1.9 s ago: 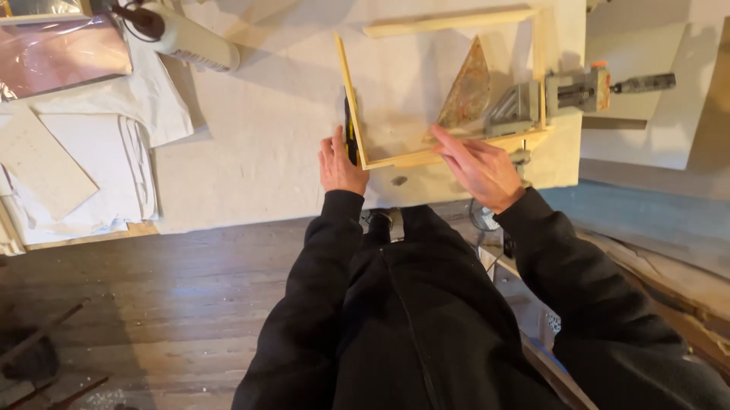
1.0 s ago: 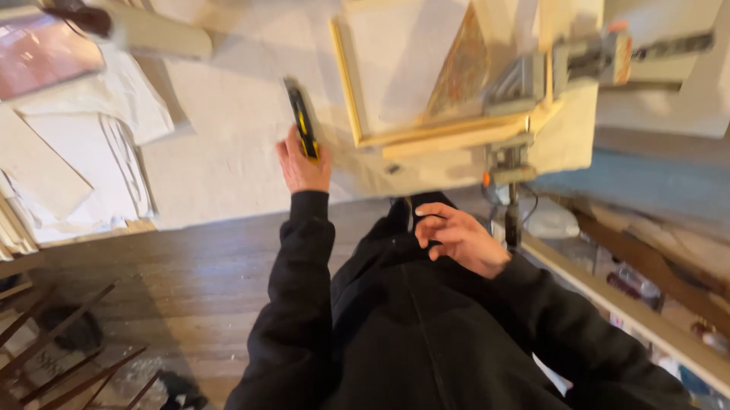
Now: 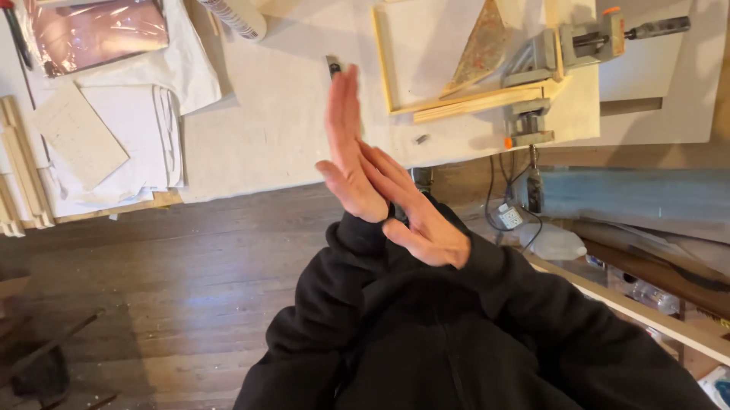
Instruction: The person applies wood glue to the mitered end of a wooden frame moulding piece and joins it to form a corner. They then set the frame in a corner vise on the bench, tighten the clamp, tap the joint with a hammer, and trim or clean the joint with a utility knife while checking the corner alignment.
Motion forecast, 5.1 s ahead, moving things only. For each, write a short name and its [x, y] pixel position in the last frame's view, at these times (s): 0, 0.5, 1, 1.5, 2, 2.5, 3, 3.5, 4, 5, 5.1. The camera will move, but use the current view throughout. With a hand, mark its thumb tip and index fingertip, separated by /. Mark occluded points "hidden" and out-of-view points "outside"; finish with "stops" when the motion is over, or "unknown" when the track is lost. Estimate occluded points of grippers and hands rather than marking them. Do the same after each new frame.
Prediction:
paint-stained triangular metal plate: [481, 51] [481, 51] [481, 51] [481, 51] [481, 51] [433, 101] [498, 93] [494, 95] [504, 90] [495, 100] [494, 101]
thin straight wooden moulding strip: [555, 40] [555, 40] [555, 40] [555, 40] [555, 40] [544, 58] [546, 50] [538, 55] [527, 54] [519, 57] [515, 59]
left hand: [318, 173]/[341, 86] [237, 200]/[263, 115] [222, 204]/[254, 116] [229, 176]/[267, 94] [397, 97]/[395, 73] [410, 122]/[407, 98] [468, 117]/[467, 83] [471, 119]/[469, 85] [480, 110]/[479, 77] [473, 115]/[475, 86] [474, 116]/[476, 86]
right hand: [381, 230]/[364, 157] [299, 240]/[294, 158] [276, 236]/[284, 149] [311, 248]/[313, 164] [475, 216]/[467, 189] [504, 78]/[515, 53] [508, 76]/[520, 42] [512, 75]/[528, 42] [511, 69]/[516, 41] [507, 75]/[512, 42] [507, 74]/[512, 42]

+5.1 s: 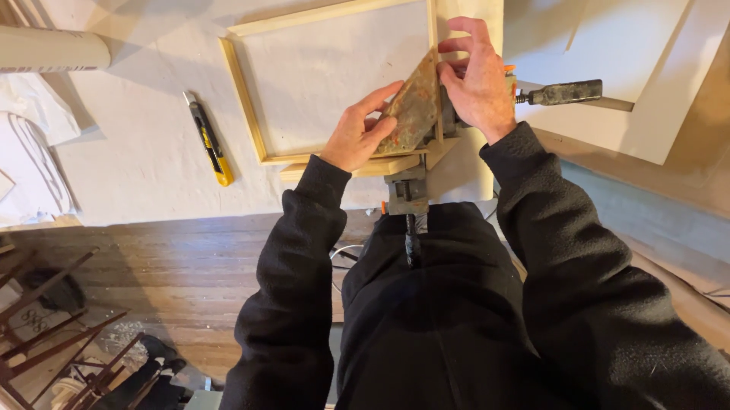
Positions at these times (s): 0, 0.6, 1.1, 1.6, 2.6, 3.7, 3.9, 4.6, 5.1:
paint-stained triangular metal plate: [413, 108] [396, 135] [405, 140] [403, 136] [408, 119] [420, 101] [425, 102] [423, 96] [419, 98]
L-shaped wooden frame moulding: [250, 120] [240, 128] [247, 123] [247, 124] [242, 102] stops
thin straight wooden moulding strip: [435, 63] [451, 95] stops
thick mitered wooden block: [371, 167] [371, 167] [359, 173] [364, 165] [354, 159] [400, 150] [402, 147] [399, 147] [395, 146]
left hand: [394, 121]/[402, 83] [347, 191]/[340, 145] [330, 178]/[345, 154] [334, 177]/[349, 150] [390, 176]/[413, 156] [396, 167]/[415, 153] [398, 166]/[417, 152] stops
right hand: [447, 67]/[456, 25] [414, 131]/[399, 83] [425, 156]/[387, 114] [419, 142]/[390, 107] [421, 130]/[399, 94] [406, 246]/[417, 232] [422, 241]/[404, 235] [422, 241]/[394, 242] [418, 246]/[404, 235]

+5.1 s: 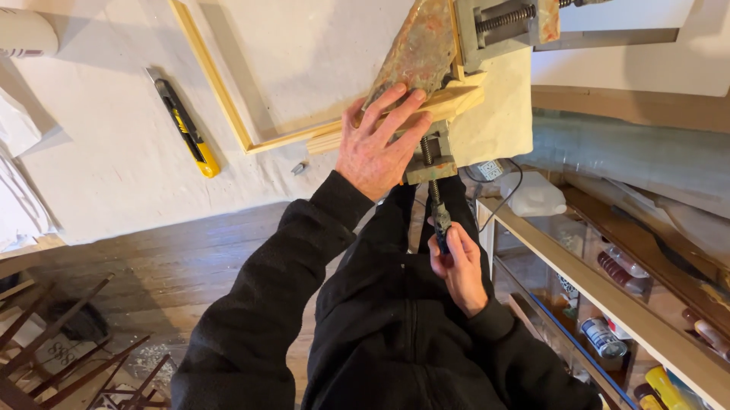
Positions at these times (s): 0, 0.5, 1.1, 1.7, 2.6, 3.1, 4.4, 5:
paint-stained triangular metal plate: [419, 55] [421, 56] [419, 55] [400, 66] [391, 69] [384, 71] [376, 75] [378, 76]
thin straight wooden moulding strip: [454, 28] [454, 28] [454, 28] outside outside outside outside outside
thick mitered wooden block: [401, 118] [405, 119] [384, 123] [346, 153] [344, 148] [338, 146] stops
black vise screw handle: [443, 228] [442, 227] [404, 230] stops
black vise screw handle: [592, 2] [592, 2] [592, 2] [592, 2] [592, 2] [592, 2] [592, 2] [553, 1]
left hand: [413, 139]/[424, 118] [414, 139]/[427, 117] [416, 138]/[424, 114] [422, 155]/[427, 106] [419, 151]/[425, 108] [413, 151]/[422, 108] [405, 156]/[417, 108] [404, 154]/[417, 112]
right hand: [451, 231]/[432, 222] [455, 217]/[429, 224] [453, 226]/[451, 213] outside outside outside [549, 41]/outside [564, 30]/[562, 13]

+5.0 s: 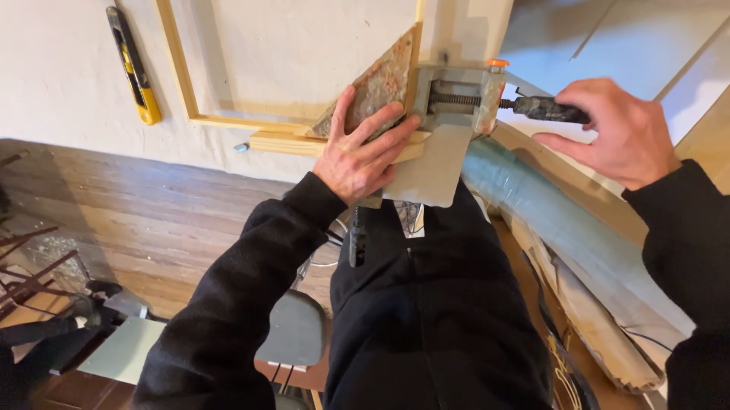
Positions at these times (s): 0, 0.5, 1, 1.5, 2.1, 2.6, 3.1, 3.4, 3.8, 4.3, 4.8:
paint-stained triangular metal plate: [383, 87] [386, 86] [386, 84] [388, 86] [410, 65] [393, 32] [386, 32] [359, 69] stops
L-shaped wooden frame moulding: [180, 68] [180, 68] [180, 68] [180, 68] [180, 68] [180, 68] [180, 68] [180, 68] [109, 0] outside outside
thick mitered wooden block: [319, 145] [322, 144] [323, 143] [325, 147] [414, 135] [392, 127] [377, 132] [331, 131] [320, 124] [308, 121] [310, 119]
black vise screw handle: [357, 244] [357, 244] [357, 244] [357, 244] [357, 244] [361, 224] hidden hidden hidden hidden hidden
black vise screw handle: [553, 109] [554, 109] [555, 111] [532, 105] [562, 100] hidden hidden hidden hidden hidden hidden
left hand: [383, 169]/[407, 137] [386, 166]/[409, 137] [387, 164]/[410, 138] [390, 166]/[410, 137] [399, 150]/[406, 127] [379, 138]/[394, 110] [374, 129]/[392, 110] [298, 105]/[317, 70] [249, 99]/[274, 91] [251, 95]/[271, 86] [253, 94]/[273, 85]
right hand: [558, 115]/[563, 98] [562, 103]/[549, 104] [555, 130]/[559, 91] [532, 102]/[551, 112] [425, 227]/[414, 219] [355, 210]/[373, 213] [355, 156]/[385, 140] [359, 151]/[385, 138] [359, 152]/[384, 133] [360, 150]/[372, 135] [360, 152]/[369, 136]

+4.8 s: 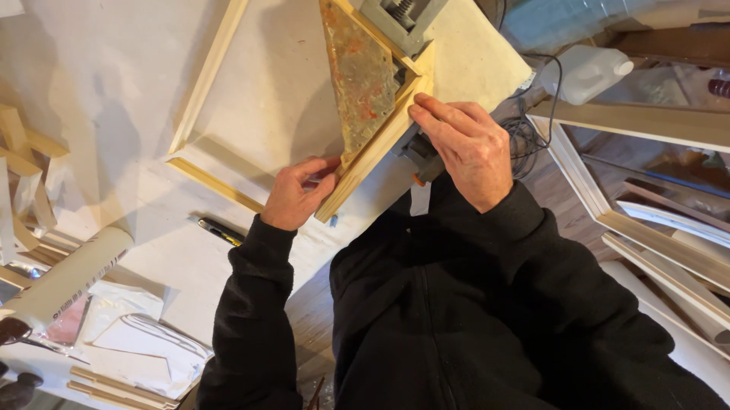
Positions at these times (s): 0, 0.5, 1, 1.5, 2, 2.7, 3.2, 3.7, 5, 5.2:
right hand: [426, 128]/[416, 108] [427, 131]/[418, 110] [429, 132]/[416, 110] [431, 135]/[416, 111] [417, 93]/[438, 79] [416, 84]/[430, 79] [442, 64]/[432, 72] [456, 102]/[455, 99] [488, 162]/[492, 150] [428, 104]/[458, 80]

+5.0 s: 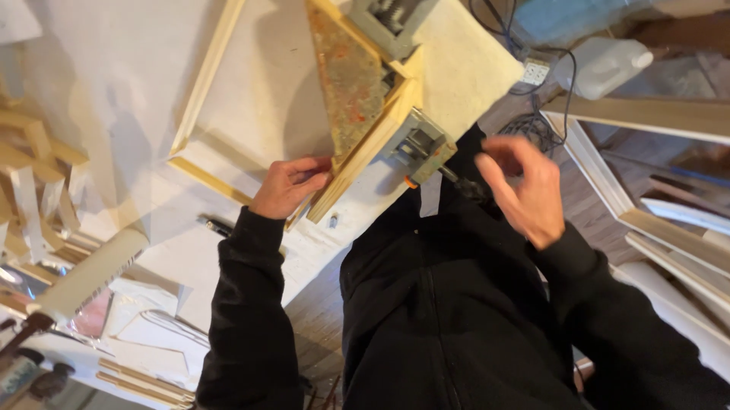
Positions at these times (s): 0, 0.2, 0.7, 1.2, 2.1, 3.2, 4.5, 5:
L-shaped wooden frame moulding: [221, 187] [222, 185] [228, 182] [224, 184] [221, 186] [228, 191] [302, 217] [302, 217]
thick mitered wooden block: [366, 149] [362, 150] [367, 141] [356, 145] [358, 146] [359, 155] [357, 197] [357, 197]
black vise screw handle: [472, 190] [472, 190] [472, 190] [472, 190] [472, 190] [460, 198] [492, 212] [470, 249]
black vise screw handle: hidden hidden hidden hidden hidden hidden outside [430, 25]
left hand: [327, 179]/[332, 164] [324, 178]/[329, 161] [323, 175]/[329, 158] [319, 175]/[324, 158] [319, 176]/[324, 155] [324, 179]/[332, 161] [502, 190]/[508, 201] [365, 238]/[351, 234]
right hand: [483, 159]/[488, 147] [416, 104]/[445, 78] [406, 95]/[414, 68] [433, 84]/[456, 75] [477, 112]/[490, 106] [473, 194]/[463, 175] outside [444, 118]/[415, 111]

